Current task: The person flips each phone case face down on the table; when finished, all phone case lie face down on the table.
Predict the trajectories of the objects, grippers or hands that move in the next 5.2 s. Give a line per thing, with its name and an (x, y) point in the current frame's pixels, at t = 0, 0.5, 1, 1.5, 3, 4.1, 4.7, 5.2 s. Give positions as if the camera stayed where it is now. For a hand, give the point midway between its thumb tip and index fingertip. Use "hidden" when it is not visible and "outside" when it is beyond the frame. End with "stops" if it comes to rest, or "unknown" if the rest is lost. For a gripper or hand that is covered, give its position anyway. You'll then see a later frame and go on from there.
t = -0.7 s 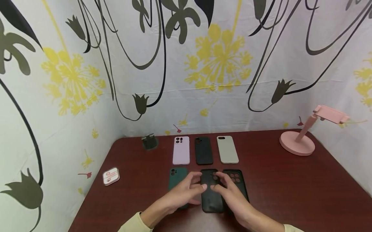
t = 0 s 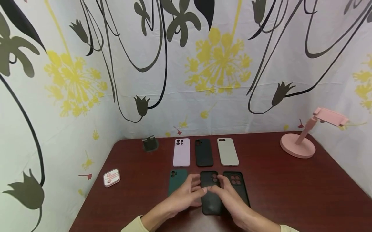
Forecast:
plain black phone case: (211, 193) (210, 192) (209, 191) (206, 191) (205, 189) (205, 185) (206, 188) (206, 188)
right hand: (216, 179) (216, 179) (220, 177) (217, 177) (209, 181) (215, 181) (216, 184) (216, 186)

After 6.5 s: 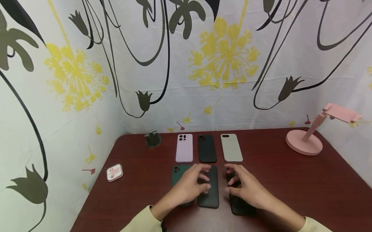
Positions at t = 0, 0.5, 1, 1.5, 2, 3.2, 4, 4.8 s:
left hand: (215, 177) (235, 186) (242, 187) (245, 186) (245, 185) (240, 179) (235, 179) (233, 181)
right hand: (227, 177) (247, 175) (249, 179) (253, 174) (257, 169) (249, 172) (244, 172) (250, 174)

